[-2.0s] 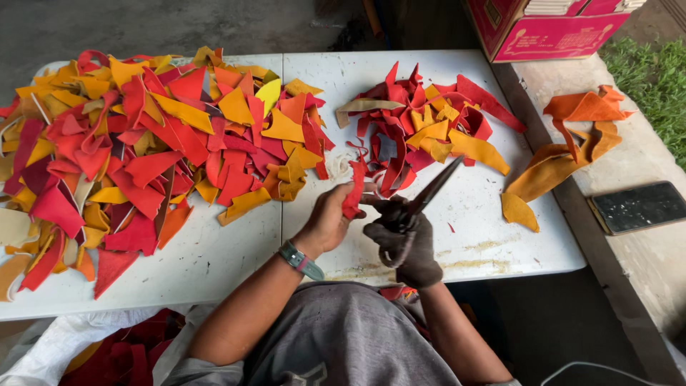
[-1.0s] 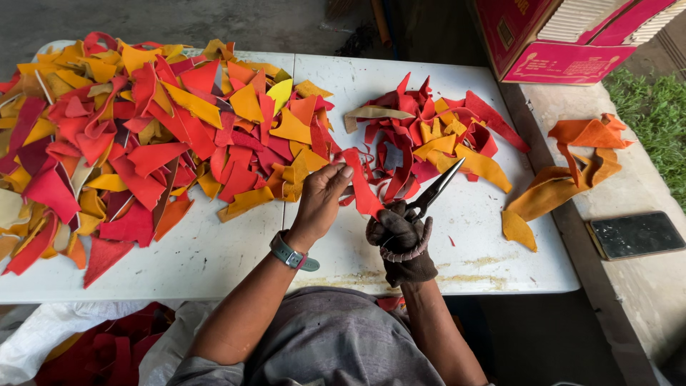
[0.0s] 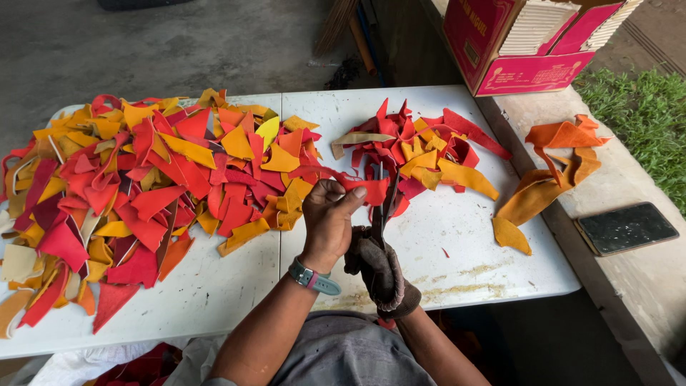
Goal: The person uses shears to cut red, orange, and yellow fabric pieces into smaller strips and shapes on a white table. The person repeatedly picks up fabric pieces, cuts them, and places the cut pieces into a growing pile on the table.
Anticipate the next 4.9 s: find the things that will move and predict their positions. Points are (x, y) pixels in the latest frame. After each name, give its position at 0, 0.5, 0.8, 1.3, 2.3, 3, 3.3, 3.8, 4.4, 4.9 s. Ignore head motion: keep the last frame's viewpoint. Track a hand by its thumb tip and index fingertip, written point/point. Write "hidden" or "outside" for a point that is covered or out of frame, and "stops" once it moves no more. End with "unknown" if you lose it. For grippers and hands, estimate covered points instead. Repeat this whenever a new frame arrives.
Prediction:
metal shears: (378, 227) (378, 233) (365, 242) (364, 239) (368, 241) (364, 240) (366, 240) (368, 235) (383, 231) (392, 231)
long red fabric strip: (354, 186) (330, 149) (340, 150) (342, 153) (353, 173) (346, 193) (349, 198) (355, 212) (369, 221) (365, 213)
left hand: (359, 191)/(343, 189) (345, 189)/(337, 163) (345, 190)/(343, 158) (346, 193)/(345, 155) (355, 213)/(353, 173) (351, 213)/(345, 164) (353, 219)/(349, 169) (357, 236)/(355, 185) (359, 237)/(377, 195) (353, 235)/(379, 193)
right hand: (365, 243)/(353, 251) (361, 249)/(359, 270) (350, 255)/(345, 253) (349, 253)/(347, 251) (353, 248)/(352, 259) (345, 252)/(350, 254) (346, 249)/(350, 262) (354, 250)/(352, 252) (366, 246)/(361, 251) (374, 246)/(369, 250)

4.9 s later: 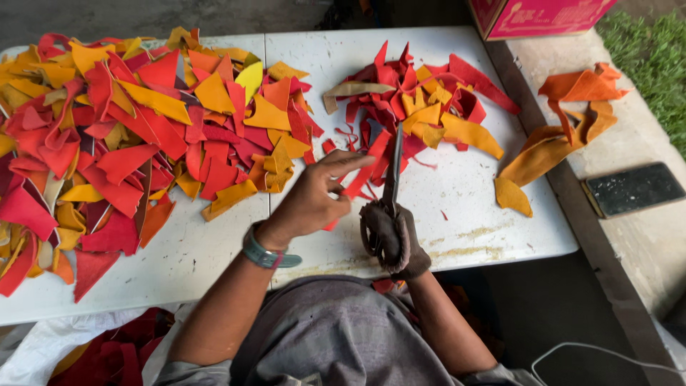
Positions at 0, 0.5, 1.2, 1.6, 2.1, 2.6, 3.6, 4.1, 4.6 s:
metal shears: (390, 194) (419, 199) (409, 210) (479, 195) (499, 193) (496, 191) (498, 191) (403, 221) (429, 157)
long red fabric strip: (362, 175) (354, 153) (363, 175) (118, 69) stops
wide red fabric piece: hidden hidden hidden hidden hidden (389, 131) (377, 108) (347, 132) (360, 154)
left hand: (349, 199)/(379, 153) (332, 176)/(363, 152) (327, 186)/(363, 173) (127, 103)/(120, 62) (378, 236)/(383, 218) (375, 196)/(366, 197) (348, 97)/(356, 84) (336, 123)/(323, 64) (349, 142)/(349, 80)
right hand: (370, 209)/(365, 214) (387, 226)/(389, 215) (397, 219)/(395, 232) (454, 209)/(443, 214) (471, 202)/(457, 212) (468, 200)/(454, 210) (469, 201)/(453, 211) (388, 252)/(387, 264) (390, 185)/(393, 167)

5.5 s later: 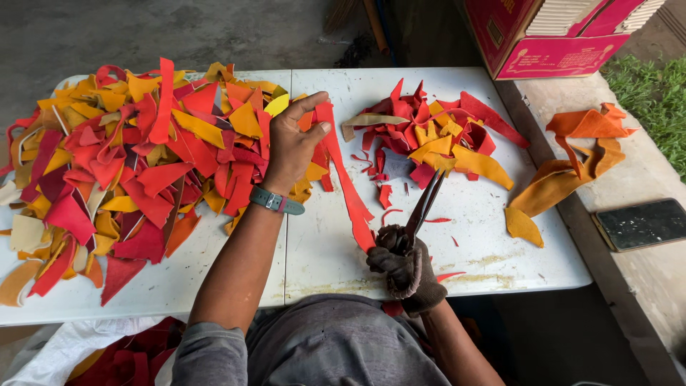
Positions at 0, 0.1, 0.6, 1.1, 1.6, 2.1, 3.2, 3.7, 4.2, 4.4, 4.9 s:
metal shears: (415, 222) (414, 222) (422, 226) (406, 236) (379, 222) (382, 227) (377, 219) (378, 218) (379, 218) (381, 216) (386, 214)
wide red fabric piece: (345, 180) (343, 181) (372, 211) (363, 167) (366, 187) (368, 187) (356, 144) (364, 150) (362, 149) (364, 149) (374, 173)
left hand: (327, 125)/(325, 95) (327, 123)/(329, 96) (375, 228)/(364, 192) (324, 186)/(346, 170) (331, 196)/(353, 187) (338, 193)/(356, 193) (362, 166)/(359, 140) (365, 174)/(365, 147) (366, 171)/(365, 143) (368, 172)/(368, 143) (376, 192)/(379, 156)
right hand: (377, 249)/(377, 238) (382, 246)/(378, 237) (381, 241)/(385, 233) (394, 259)/(387, 255) (365, 244)/(366, 234) (375, 246)/(382, 255) (362, 232)/(361, 228) (363, 232)/(360, 227) (363, 235)/(363, 235) (367, 232)/(366, 241) (368, 225)/(365, 228)

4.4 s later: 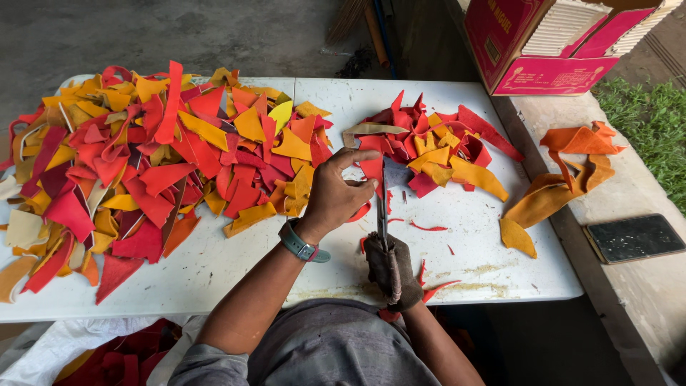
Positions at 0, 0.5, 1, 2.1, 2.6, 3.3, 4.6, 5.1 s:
metal shears: (384, 225) (389, 223) (392, 223) (388, 226) (396, 229) (514, 229) (416, 217) (434, 217)
wide red fabric piece: (371, 159) (380, 182) (380, 186) (376, 176) (384, 197) (276, 162) hidden hidden
narrow curved red fabric strip: (360, 212) (360, 212) (360, 212) (360, 212) (360, 212) (360, 212) (384, 202) (382, 204)
left hand: (374, 180)/(375, 152) (381, 200)/(385, 165) (382, 210)/(385, 174) (379, 196)/(382, 159) (384, 216)/(390, 180) (288, 168)/(282, 152) (365, 182)/(363, 160) (350, 182)/(347, 179)
right hand: (369, 240)/(367, 248) (371, 232)/(368, 236) (373, 228)/(371, 239) (371, 237)/(368, 243) (376, 232)/(375, 247) (486, 238)/(477, 249) (389, 254)/(402, 251) (415, 252)/(416, 250)

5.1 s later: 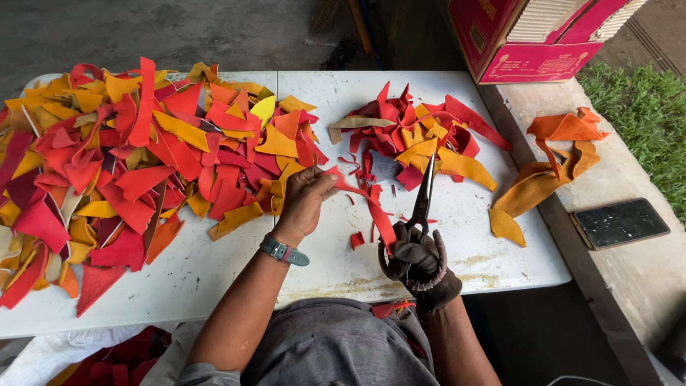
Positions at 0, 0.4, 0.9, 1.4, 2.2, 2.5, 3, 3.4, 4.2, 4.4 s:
metal shears: (421, 211) (437, 214) (441, 215) (450, 211) (457, 210) (451, 216) (369, 257) (451, 240) (514, 210) (514, 213)
narrow curved red fabric strip: (368, 200) (364, 196) (358, 194) (368, 201) (373, 211) (394, 199) (394, 199) (394, 199) (394, 199) (470, 276)
small red fabric scrap: (356, 240) (356, 240) (356, 240) (356, 240) (356, 240) (356, 240) (356, 240) (356, 240) (426, 252) hidden
left hand: (335, 178)/(331, 175) (336, 182)/(331, 173) (326, 167)/(310, 153) (330, 180)/(317, 158) (334, 199)/(334, 190) (338, 180)/(336, 169) (358, 130)/(361, 131) (357, 172)/(355, 165) (446, 324)/(458, 304) (444, 284)/(452, 270)
right hand: (402, 247)/(403, 245) (411, 229)/(409, 230) (403, 235)/(413, 232) (420, 229)/(428, 227) (424, 226)/(431, 228) (426, 226)/(438, 234) (370, 272)/(377, 266) (443, 237)/(440, 237) (488, 224)/(485, 231) (484, 227)/(481, 234)

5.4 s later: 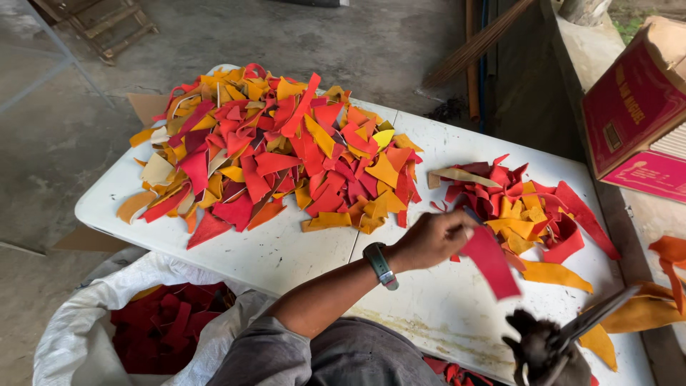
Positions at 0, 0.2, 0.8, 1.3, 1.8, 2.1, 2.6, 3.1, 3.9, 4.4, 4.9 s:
metal shears: (573, 328) (536, 293) (515, 264) (500, 261) (551, 271) (478, 280) (446, 275) (446, 272) (451, 278) (453, 272) (457, 271)
crimson rectangular fabric piece: (491, 261) (479, 275) (455, 227) (451, 227) (441, 230) (441, 198) (453, 199) (456, 202) (455, 226) (456, 214) (460, 223)
left hand: (468, 235)/(472, 231) (474, 253)/(483, 246) (447, 240)/(439, 192) (448, 224)/(438, 173) (435, 244)/(437, 200) (436, 212)/(446, 194) (453, 217)/(465, 184) (456, 221)/(468, 188) (453, 236)/(469, 203) (455, 225)/(469, 189) (457, 233)/(473, 197)
right hand: (559, 324)/(534, 307) (521, 296)/(504, 282) (472, 284)/(479, 278) (467, 268)/(469, 264) (509, 264)/(505, 273) (458, 281)/(447, 286) (424, 278)/(424, 275) (426, 278)/(422, 287) (430, 280)/(421, 281) (430, 283)/(425, 278) (435, 274)/(430, 278)

